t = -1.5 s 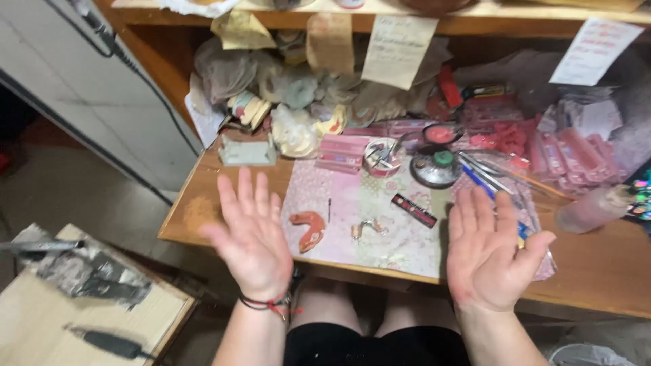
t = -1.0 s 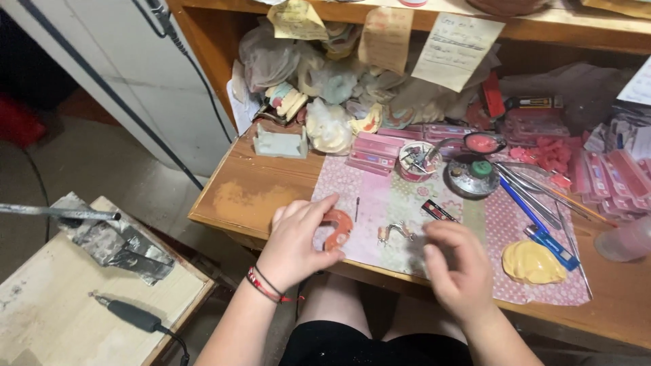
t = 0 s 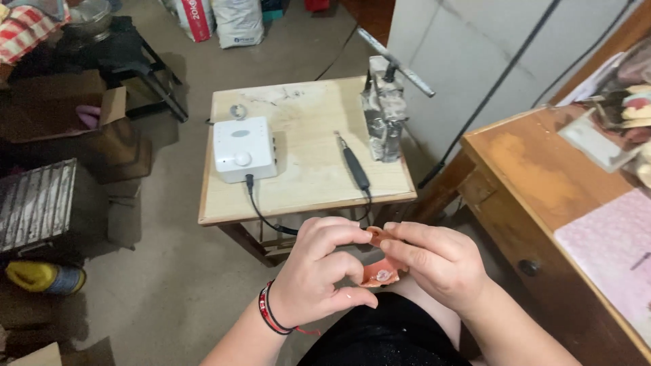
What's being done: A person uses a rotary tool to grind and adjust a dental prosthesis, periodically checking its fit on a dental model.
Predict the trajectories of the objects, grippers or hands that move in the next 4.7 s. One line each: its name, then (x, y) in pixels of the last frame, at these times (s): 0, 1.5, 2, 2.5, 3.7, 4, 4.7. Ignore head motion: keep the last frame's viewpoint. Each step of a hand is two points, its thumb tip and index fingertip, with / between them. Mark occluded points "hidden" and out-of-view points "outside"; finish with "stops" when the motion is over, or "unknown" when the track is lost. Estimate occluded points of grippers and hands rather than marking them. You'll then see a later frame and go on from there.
pink acrylic denture: (379, 264) hidden hidden (409, 204) (400, 201) (403, 202) (408, 201)
small metal carving knife: hidden hidden hidden outside (399, 238) (403, 235) (408, 236)
right hand: (386, 257)/(388, 241) outside outside outside (411, 243)/(417, 254) (413, 242)/(426, 252) (417, 242)/(434, 254)

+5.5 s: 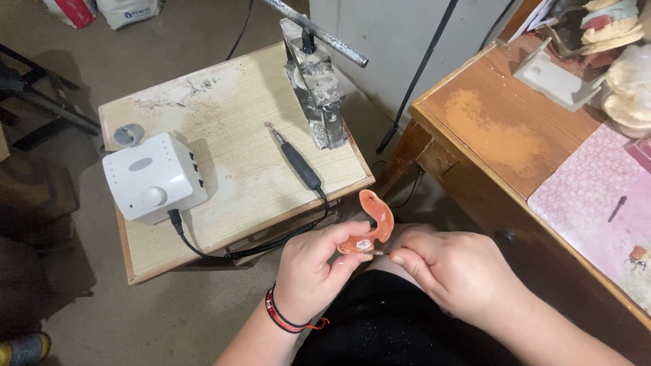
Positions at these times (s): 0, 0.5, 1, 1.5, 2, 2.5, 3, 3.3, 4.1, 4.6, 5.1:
pink acrylic denture: (372, 226) (380, 228) (383, 229) (377, 228) (372, 222) (374, 221) (373, 224) (375, 231) (374, 235) (347, 222) (358, 223)
small metal carving knife: (381, 253) (387, 256) (391, 254) (385, 250) (388, 244) (389, 241) (405, 228) (390, 265) (427, 216) (378, 232) (367, 247)
left hand: (370, 253)/(366, 227) (375, 255)/(373, 229) (377, 257)/(376, 231) (378, 256)/(372, 228) (373, 250)/(367, 225) (374, 249)/(366, 222) (374, 253)/(371, 227) (378, 264)/(378, 233) (373, 264)/(374, 235) (347, 249)/(345, 223) (355, 252)/(356, 226)
right hand: (396, 256)/(407, 260) (404, 258)/(414, 263) (407, 259)/(420, 263) (397, 256)/(408, 259) (393, 249)/(415, 255) (391, 250)/(415, 248) (414, 239)/(425, 256) (383, 263)/(377, 249) (420, 220)/(415, 216) (379, 240)/(383, 243) (378, 248)/(394, 263)

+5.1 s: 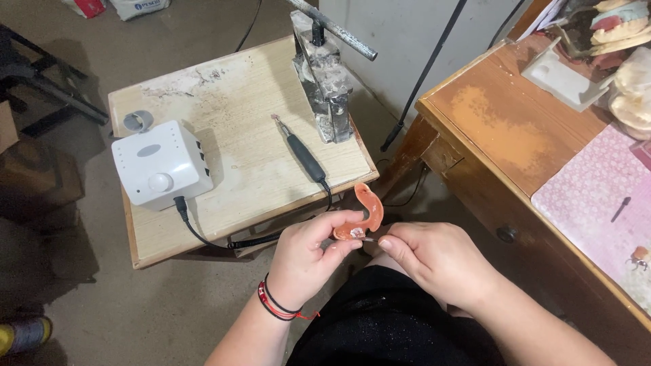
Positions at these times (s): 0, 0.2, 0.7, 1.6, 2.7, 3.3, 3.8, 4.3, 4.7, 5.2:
small metal carving knife: (371, 240) (372, 239) (371, 235) (375, 227) (376, 233) (375, 230) (379, 217) (373, 230) stops
left hand: (360, 244)/(362, 218) (359, 244)/(362, 219) (363, 241)/(363, 217) (363, 233)/(361, 212) (368, 235)/(371, 214) (366, 234)/(364, 212) (364, 233)/(359, 204) (365, 235)/(361, 208) (366, 234)/(363, 210) (362, 235)/(360, 206)
right hand: (383, 241)/(398, 257) (383, 241)/(398, 256) (381, 240)/(392, 249) (382, 233)/(400, 247) (388, 233)/(407, 253) (383, 233)/(405, 247) (387, 222)/(401, 227) (386, 224)/(401, 240) (386, 226)/(401, 241) (386, 226)/(400, 236)

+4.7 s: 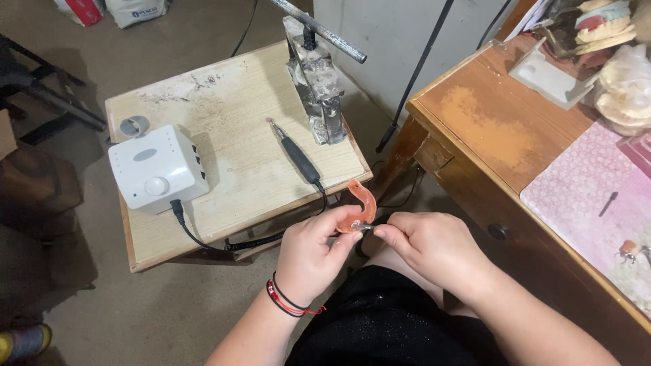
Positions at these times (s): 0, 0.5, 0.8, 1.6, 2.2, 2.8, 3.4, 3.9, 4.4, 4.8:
pink acrylic denture: (361, 209) (360, 210) (355, 212) (353, 207) (350, 203) (352, 203) (348, 202) (351, 205) (350, 207) (346, 211)
small metal carving knife: (368, 228) (369, 224) (379, 218) (367, 227) (363, 226) (368, 217) (364, 216) (368, 218) (362, 231) (382, 208)
left hand: (360, 234)/(357, 210) (356, 235)/(354, 206) (360, 236)/(355, 210) (350, 230)/(350, 212) (350, 224)/(350, 207) (351, 224)/(351, 207) (345, 226)/(346, 207) (349, 229)/(347, 206) (348, 228)/(345, 207) (345, 232)/(343, 209)
right hand: (380, 225)/(395, 241) (380, 225)/(394, 235) (383, 219)/(409, 229) (380, 231)/(410, 249) (382, 225)/(408, 250) (384, 220)/(411, 244) (373, 227)/(406, 246) (376, 223)/(413, 245) (376, 229)/(409, 245) (397, 217)/(424, 239)

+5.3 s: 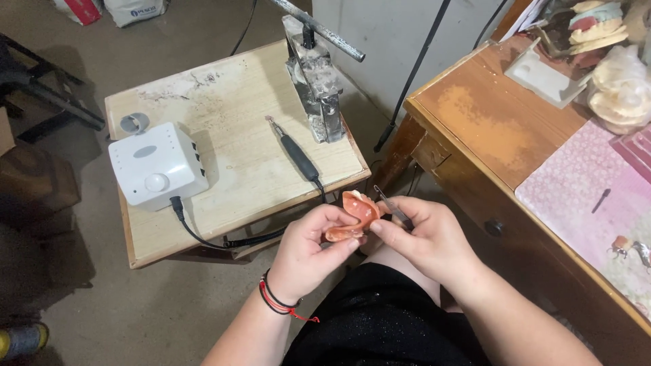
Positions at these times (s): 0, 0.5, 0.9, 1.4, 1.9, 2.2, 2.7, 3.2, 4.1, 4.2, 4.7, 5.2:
pink acrylic denture: (354, 217) (354, 217) (349, 214) (349, 218) (343, 213) (330, 204) (337, 210) (361, 221) (353, 217) (353, 217) (353, 216) (343, 213)
small metal carving knife: (395, 209) (394, 201) (375, 224) (372, 218) (373, 214) (371, 212) (378, 221) (388, 207) (372, 215) stops
left hand: (363, 245)/(358, 220) (366, 241)/(360, 199) (362, 237)/(349, 195) (361, 238)/(350, 199) (358, 227)/(348, 195) (342, 215)/(339, 184) (348, 212)/(331, 191) (363, 231)/(367, 225) (357, 227)/(372, 217) (357, 225)/(372, 216) (356, 227)/(369, 221) (349, 228)/(353, 221)
right hand: (372, 225)/(371, 214) (385, 221)/(384, 200) (391, 231)/(402, 229) (382, 229)/(395, 228) (390, 225)/(397, 222) (390, 219)/(394, 221) (361, 233)/(361, 225) (382, 213)/(379, 212) (383, 225)/(396, 231) stops

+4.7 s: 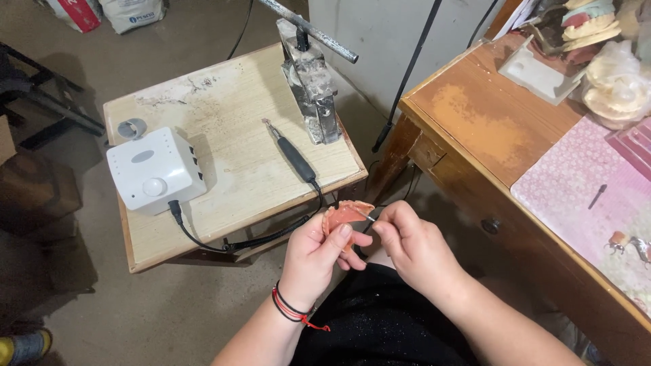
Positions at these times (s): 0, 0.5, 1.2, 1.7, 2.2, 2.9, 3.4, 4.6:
left hand: (349, 227)/(362, 221) (342, 228)/(347, 221) (338, 227)/(340, 214) (343, 225)/(339, 216) (344, 226)/(350, 219) (347, 224)/(361, 216) (344, 223)/(348, 217) (336, 232)/(342, 210)
right hand: (380, 226)/(387, 230) (380, 226)/(388, 227) (371, 219)/(380, 224) (376, 216)/(379, 221) (378, 226)/(388, 227) (378, 222)/(392, 224) (365, 224)/(371, 230) (402, 226)/(380, 185)

